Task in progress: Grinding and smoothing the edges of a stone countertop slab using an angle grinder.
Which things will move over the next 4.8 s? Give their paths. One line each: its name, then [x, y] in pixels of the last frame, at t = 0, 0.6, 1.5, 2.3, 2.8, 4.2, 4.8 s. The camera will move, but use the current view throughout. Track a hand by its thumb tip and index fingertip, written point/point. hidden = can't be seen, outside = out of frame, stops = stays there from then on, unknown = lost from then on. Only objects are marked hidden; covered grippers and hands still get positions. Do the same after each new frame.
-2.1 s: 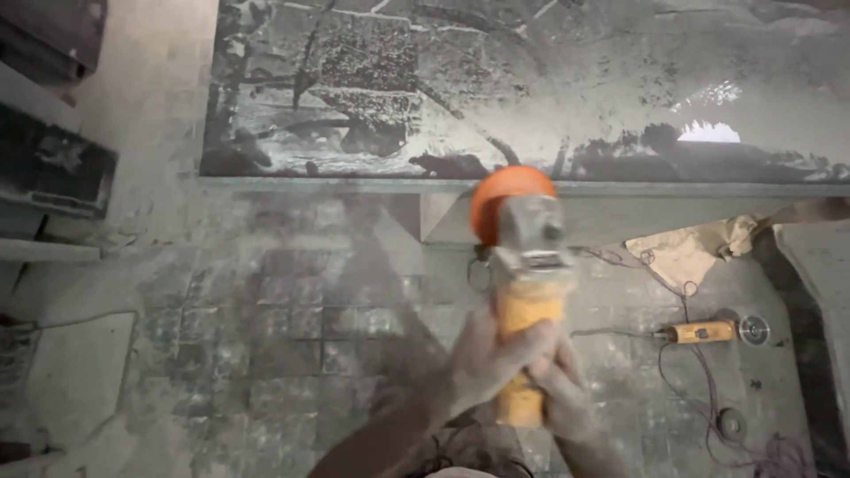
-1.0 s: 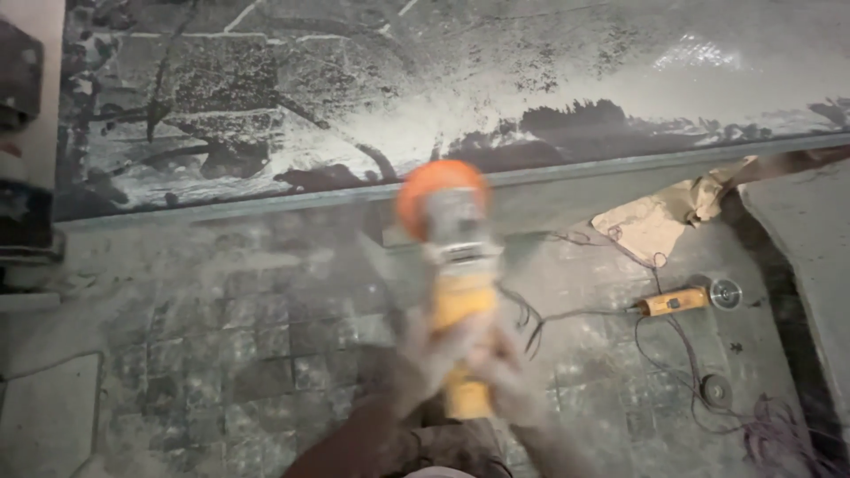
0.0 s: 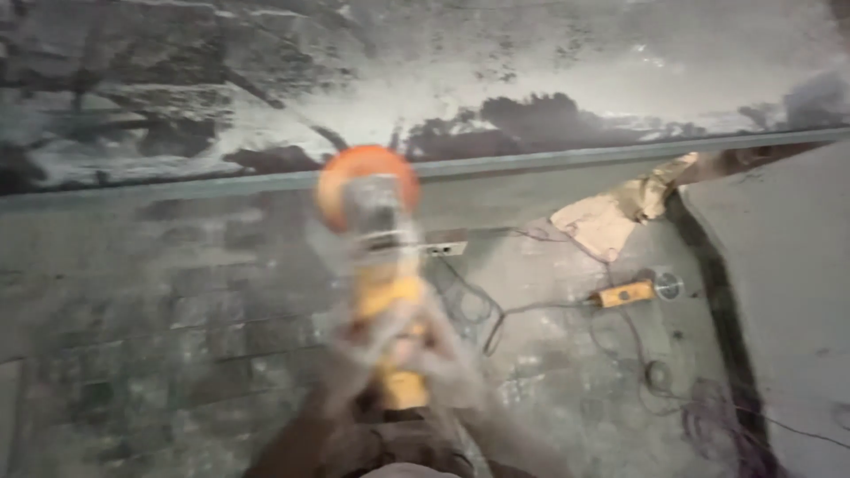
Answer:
yellow angle grinder with orange disc: [386, 272] [510, 250] [421, 250] [313, 262] [144, 288] [23, 306] [171, 310]
left hand: [399, 310]/[400, 280] [523, 294]/[519, 251] [410, 298]/[413, 249] [282, 317]/[303, 269] [143, 327]/[159, 266] [59, 345]/[90, 301] [190, 347]/[209, 309]
right hand: [408, 348]/[402, 297] [527, 311]/[504, 278] [452, 317]/[440, 286] [359, 329]/[351, 292] [150, 371]/[174, 286] [32, 393]/[74, 289] [182, 392]/[211, 307]

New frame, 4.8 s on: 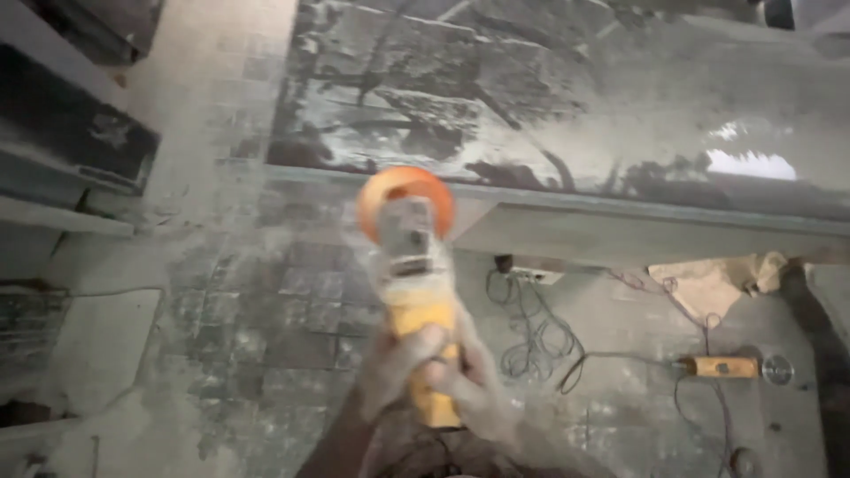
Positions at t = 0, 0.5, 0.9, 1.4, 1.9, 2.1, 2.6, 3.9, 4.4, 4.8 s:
yellow angle grinder with orange disc: [418, 297] [585, 317] [483, 307] [673, 334] [642, 336] [755, 349] [816, 366] [590, 331] [395, 286] [442, 299]
left hand: [434, 334]/[442, 304] [603, 357]/[605, 322] [507, 341]/[511, 314] [707, 377]/[697, 337] [654, 376]/[651, 341] [791, 395]/[785, 369] outside [605, 370]/[605, 328] [416, 320]/[421, 282] [456, 341]/[466, 303]
right hand: [433, 373]/[441, 302] [585, 388]/[568, 343] [508, 380]/[504, 318] [668, 406]/[632, 360] [685, 417]/[658, 343] [761, 424]/[717, 367] [827, 434]/[780, 382] [604, 413]/[577, 333] [415, 368]/[417, 283] [457, 384]/[452, 306]

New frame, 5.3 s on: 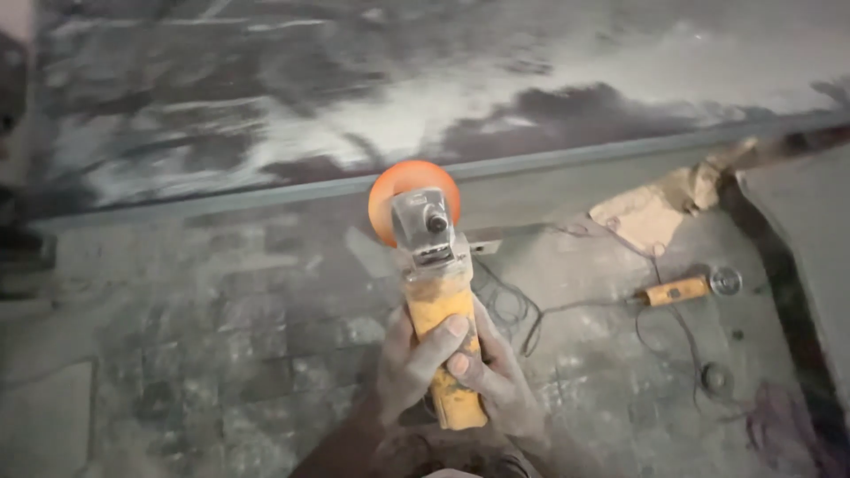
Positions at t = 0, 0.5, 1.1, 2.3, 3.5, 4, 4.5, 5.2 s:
yellow angle grinder with orange disc: [437, 287] [633, 272] [708, 277] outside outside [692, 247] [584, 244] [622, 193]
left hand: [453, 320]/[459, 285] [658, 312]/[652, 274] [738, 312]/[726, 282] outside outside [735, 310]/[721, 275] [611, 301]/[602, 244] [652, 245]/[646, 207]
right hand: [457, 357]/[446, 290] [637, 338]/[614, 293] [720, 339]/[683, 289] outside outside/[840, 250] [642, 330]/[659, 286] [540, 300]/[575, 257] [590, 235]/[644, 193]

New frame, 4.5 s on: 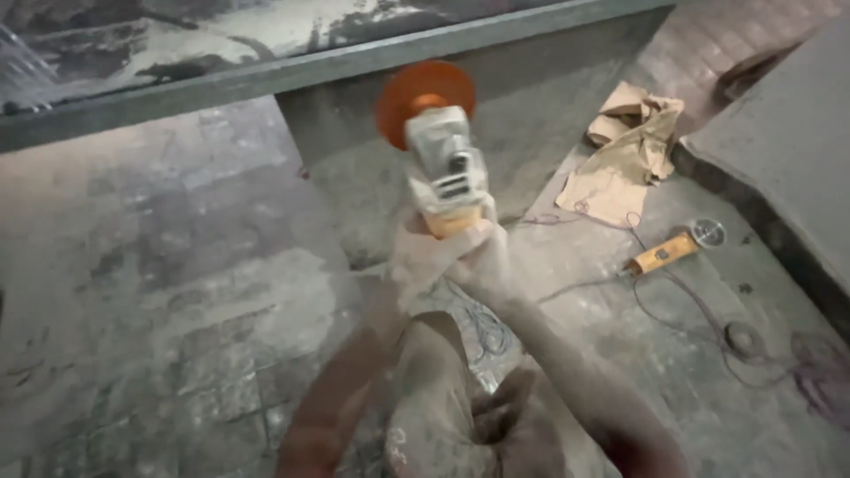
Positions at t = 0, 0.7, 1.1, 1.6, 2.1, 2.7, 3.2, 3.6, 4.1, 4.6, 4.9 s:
yellow angle grinder with orange disc: [448, 183] [479, 144] [501, 128] [421, 152] [418, 156] [455, 141] [437, 145] [490, 136] [484, 138] [472, 146] [448, 157]
left hand: [482, 222]/[463, 179] [519, 179]/[505, 151] [509, 160]/[492, 137] [479, 168]/[461, 146] [500, 173]/[481, 150] [551, 157]/[537, 127] [491, 172]/[478, 132] [484, 174]/[465, 144] [497, 177]/[480, 145] [500, 174]/[482, 144] [492, 187]/[475, 155]
right hand: [430, 245]/[451, 202] [469, 188]/[499, 140] [483, 175]/[489, 150] [443, 178]/[455, 138] [439, 180]/[451, 143] [459, 178]/[478, 135] [448, 181]/[460, 139] [461, 184]/[463, 163] [453, 188]/[453, 172] [455, 194]/[458, 176] [448, 187]/[453, 167]

